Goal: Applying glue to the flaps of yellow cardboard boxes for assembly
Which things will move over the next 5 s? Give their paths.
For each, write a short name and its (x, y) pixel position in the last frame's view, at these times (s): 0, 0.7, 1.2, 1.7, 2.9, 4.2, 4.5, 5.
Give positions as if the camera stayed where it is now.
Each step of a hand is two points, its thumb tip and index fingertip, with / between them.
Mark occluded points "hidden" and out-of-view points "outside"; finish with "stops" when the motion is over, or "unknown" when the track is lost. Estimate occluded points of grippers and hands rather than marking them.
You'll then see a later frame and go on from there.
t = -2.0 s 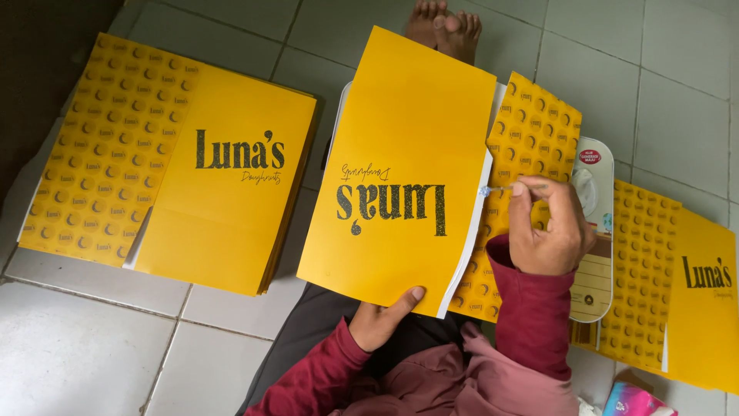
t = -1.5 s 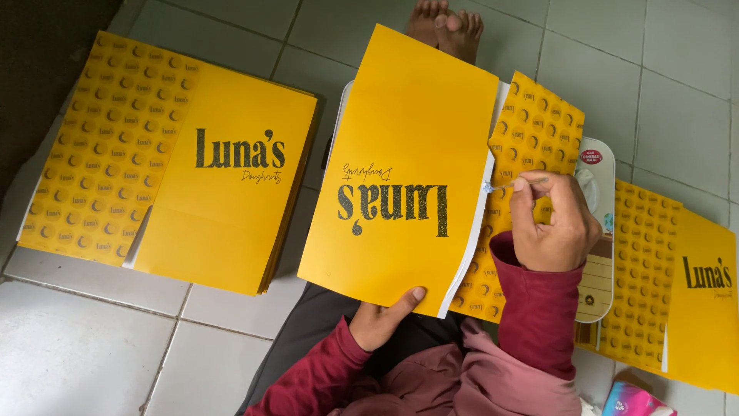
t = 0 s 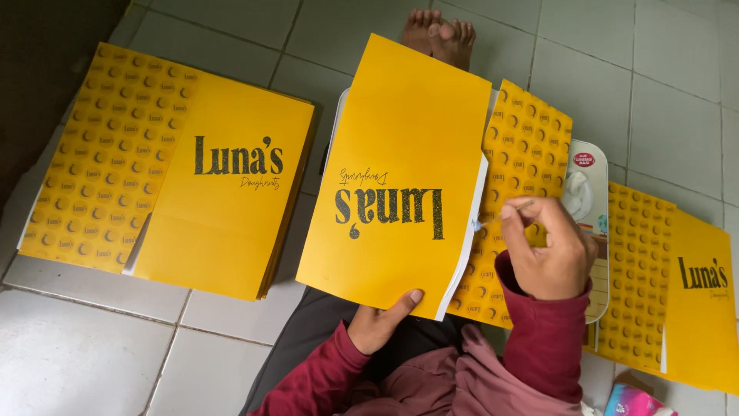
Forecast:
thin glue applicator stick: (499, 216) (501, 206) (496, 222) (493, 230) (477, 271) (456, 273) (453, 277) (448, 282)
left hand: (416, 295)/(416, 270) (416, 294)/(418, 271) (416, 294)/(416, 269) (416, 293)/(416, 268) (415, 293)/(414, 267) (419, 282)/(423, 270) stops
right hand: (514, 205)/(514, 207) (517, 197)/(516, 203) (508, 214)/(511, 221) (503, 223)/(506, 230) (480, 265)/(485, 267) (457, 266)/(454, 266) (451, 270)/(450, 270) (443, 281)/(446, 279)

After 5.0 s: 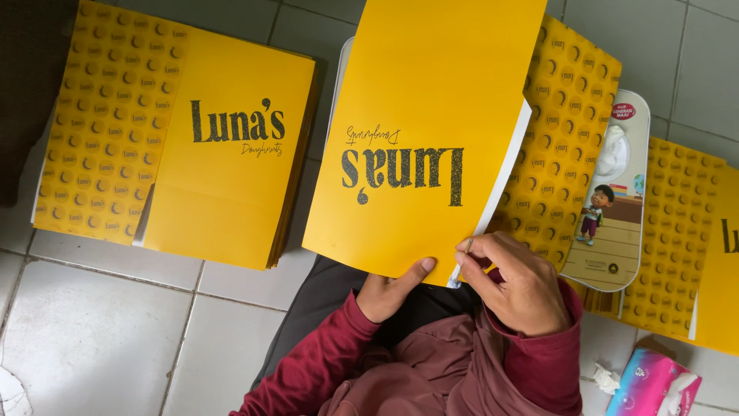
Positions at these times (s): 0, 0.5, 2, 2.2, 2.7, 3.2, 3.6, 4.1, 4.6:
yellow Luna's cardboard box: (461, 142) (456, 141) (457, 167) (455, 169) (460, 171) (479, 160) (479, 159) (479, 152) (481, 164)
thin glue applicator stick: (464, 258) (497, 324) (513, 305) (508, 306) (544, 341) (587, 374) (564, 331) (557, 344) (557, 344)
left hand: (433, 254)/(438, 240) (430, 265)/(436, 245) (443, 261)/(443, 261) (443, 261)/(444, 272) (442, 261)/(443, 264) (436, 258)/(428, 226) (430, 260)/(426, 227) (423, 255)/(423, 229) (433, 259)/(422, 250)
right hand: (458, 257)/(461, 255) (508, 312)/(506, 305) (525, 301)/(534, 304) (520, 303)/(528, 305) (561, 337)/(568, 336) (597, 365)/(605, 369) (561, 347)/(569, 344) (586, 355)/(595, 349) (478, 293)/(471, 284)

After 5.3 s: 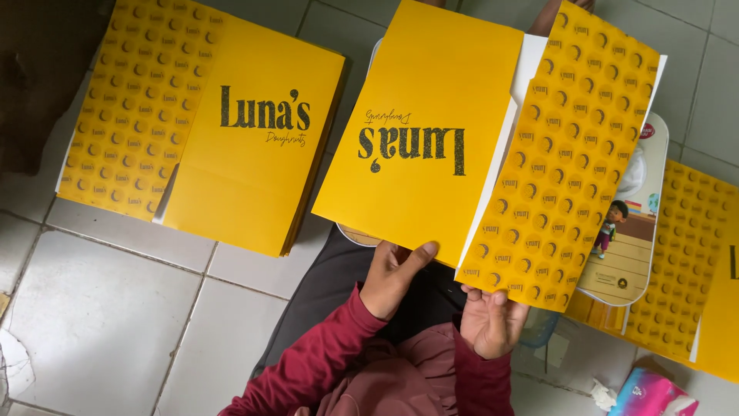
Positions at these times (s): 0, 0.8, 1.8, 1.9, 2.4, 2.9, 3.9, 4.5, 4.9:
yellow Luna's cardboard box: (485, 150) (475, 154) (468, 147) (468, 148) (473, 152) stops
left hand: (433, 246)/(438, 225) (436, 252)/(443, 237) (443, 242)/(447, 232) (445, 242)/(448, 232) (454, 284)/(472, 270) (495, 111)/(505, 95) (482, 126)/(488, 129) (490, 131)/(491, 133) (486, 114)/(490, 116)
right hand: (500, 295)/(538, 266) (492, 280)/(510, 258) (465, 251)/(458, 251) (468, 248)/(459, 252) (473, 247)/(468, 253) (472, 249)/(470, 253) (462, 251)/(457, 255) stops

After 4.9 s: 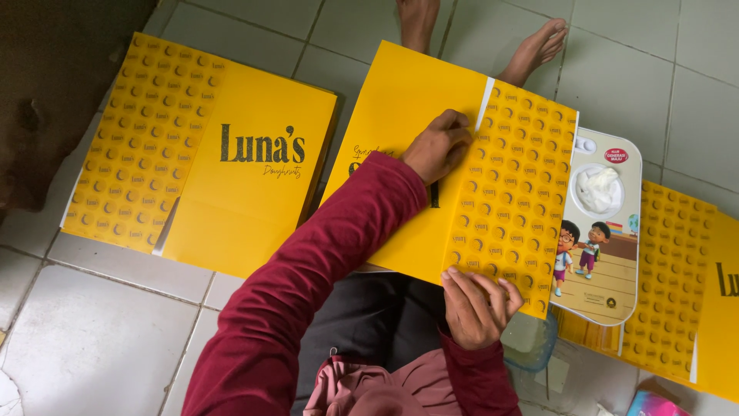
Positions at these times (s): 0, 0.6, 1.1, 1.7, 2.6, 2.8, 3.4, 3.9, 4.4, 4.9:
small crumpled white tissue: (598, 187) (598, 187) (598, 187) (598, 187) (598, 187) (598, 187) (605, 178) (451, 259) (447, 260) (474, 154)
left hand: (466, 142)/(470, 144) (469, 153)/(469, 152) (473, 162)/(481, 147) (473, 204)/(480, 148) (467, 205)/(480, 148) (466, 224)/(479, 145) (464, 224)/(481, 143) (467, 195)/(481, 153) (474, 168)/(479, 148) (455, 152)/(483, 137)
right hand: (448, 273)/(444, 277) (449, 271)/(442, 274) (446, 275)/(441, 272) (452, 276)/(443, 271) (444, 283)/(442, 272) (443, 283)/(442, 274) (597, 176)/(620, 169) (449, 276)/(435, 271) (452, 269)/(437, 266) (477, 169)/(466, 161)

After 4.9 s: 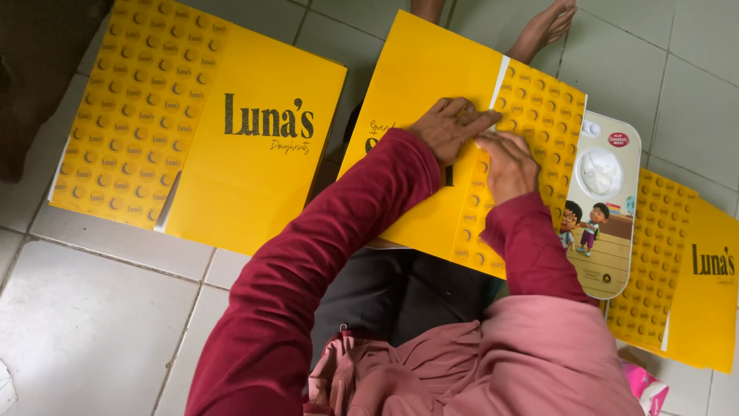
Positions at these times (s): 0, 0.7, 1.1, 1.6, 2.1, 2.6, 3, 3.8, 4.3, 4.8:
small crumpled white tissue: (485, 136) (475, 169) (487, 131) (480, 165) (496, 120) (497, 108) (483, 190) (464, 239) (469, 200) (474, 180)
left hand: (466, 134)/(495, 120) (473, 120)/(501, 103) (473, 122)/(498, 104) (468, 122)/(500, 102) (459, 120)/(485, 100) (466, 121)/(483, 110) (470, 123)/(489, 118) (473, 126)/(487, 118) (486, 157)/(487, 117) (485, 157)/(487, 117)
right hand: (487, 152)/(477, 144) (486, 179)/(470, 171) (488, 151)/(479, 141) (488, 179)/(476, 167) (500, 148)/(487, 129) (496, 140)/(482, 118) (487, 214)/(472, 197) (465, 269)/(454, 248) (467, 229)/(456, 210) (477, 207)/(462, 191)

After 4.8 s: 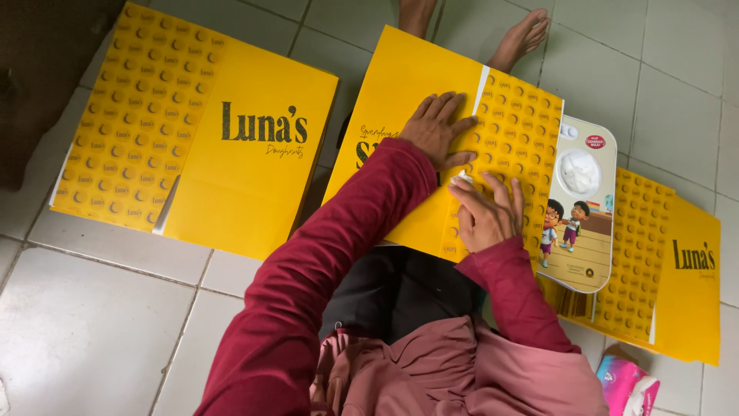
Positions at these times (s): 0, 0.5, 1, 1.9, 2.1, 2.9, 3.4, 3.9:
small crumpled white tissue: (462, 179) (451, 209) (456, 231) (462, 233) (464, 235) (453, 241) stops
left hand: (473, 158)/(473, 121) (474, 158)/(472, 122) (473, 158)/(472, 121) (479, 158)/(478, 119) (479, 158)/(479, 120) (461, 208)/(478, 118) stops
right hand: (466, 205)/(451, 190) (460, 234)/(443, 216) (441, 261)/(443, 241) (452, 251)/(455, 247) (454, 251)/(456, 246) (444, 260)/(444, 253) (447, 262)/(447, 255) (453, 260)/(446, 248)

